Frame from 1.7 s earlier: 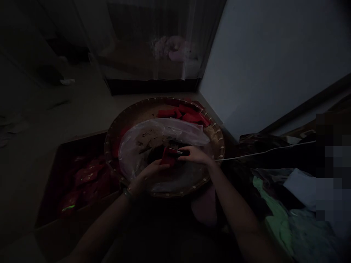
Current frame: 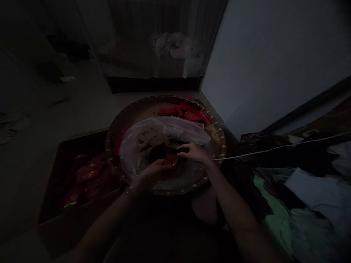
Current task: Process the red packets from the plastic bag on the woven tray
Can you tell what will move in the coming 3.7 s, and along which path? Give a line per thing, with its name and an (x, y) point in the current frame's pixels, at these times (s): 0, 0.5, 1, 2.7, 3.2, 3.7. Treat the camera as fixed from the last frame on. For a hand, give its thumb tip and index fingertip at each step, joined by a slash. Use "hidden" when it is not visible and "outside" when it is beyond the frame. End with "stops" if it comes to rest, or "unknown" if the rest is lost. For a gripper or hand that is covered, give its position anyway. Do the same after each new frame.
black corded heat sealer: (182, 150) (186, 149) (195, 155) (180, 153) stops
left hand: (174, 166)/(176, 164) (171, 164)/(173, 161) (172, 168)/(173, 167) (161, 164)/(165, 152) unknown
right hand: (178, 154)/(176, 150) (183, 155)/(182, 147) (170, 151)/(169, 151) (178, 161)/(177, 149) (181, 159)/(180, 149) (181, 160)/(179, 150)

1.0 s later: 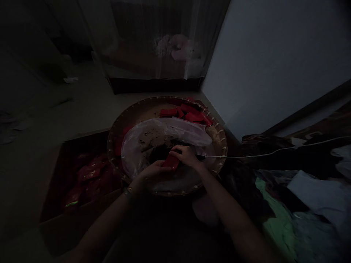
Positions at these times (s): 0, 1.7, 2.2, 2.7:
black corded heat sealer: (196, 156) (182, 154) stops
left hand: (173, 169)/(174, 167) (163, 165)/(166, 153) unknown
right hand: (171, 152)/(170, 152) (179, 162)/(178, 150) (182, 160)/(181, 150) (182, 161)/(180, 151)

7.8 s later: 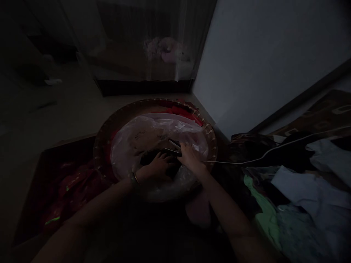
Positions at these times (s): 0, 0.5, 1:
black corded heat sealer: (179, 149) (173, 155) (181, 158)
right hand: (180, 156)/(181, 148) (176, 163)/(174, 157) (184, 163)/(183, 157)

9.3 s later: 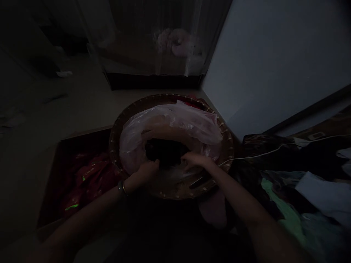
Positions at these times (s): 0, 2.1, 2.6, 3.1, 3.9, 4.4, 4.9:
translucent plastic bag of dark leaves: (168, 142) (166, 138) (165, 137) (166, 138) (165, 140) (163, 141) (162, 137)
small red packet: hidden hidden hidden hidden (207, 161) (219, 140) (230, 120)
right hand: (185, 171)/(183, 164) (178, 140)/(174, 133) (173, 159)/(168, 141) (179, 149)/(172, 138) (209, 155)/(209, 152) (211, 153)/(209, 148) (227, 126)/(228, 119)

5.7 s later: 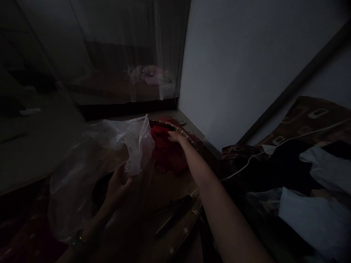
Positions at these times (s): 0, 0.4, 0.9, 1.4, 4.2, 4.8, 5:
translucent plastic bag of dark leaves: (101, 179) (100, 178) (106, 173) (99, 177) (118, 180) (119, 178) (121, 177)
stack of flat red packets: hidden hidden (165, 132) (162, 125) (131, 168) (149, 177) (149, 177)
left hand: (132, 175)/(128, 162) (128, 174)/(125, 161) (137, 179)/(137, 165) (128, 178)/(127, 164) (163, 200)/(164, 181) (128, 226)/(140, 210) (128, 222)/(139, 213)
right hand: (168, 140)/(168, 137) (165, 138)/(169, 131) (160, 137)/(162, 129) (165, 128)/(164, 122) (138, 170)/(134, 165) (145, 207)/(148, 200) (163, 229)/(161, 208)

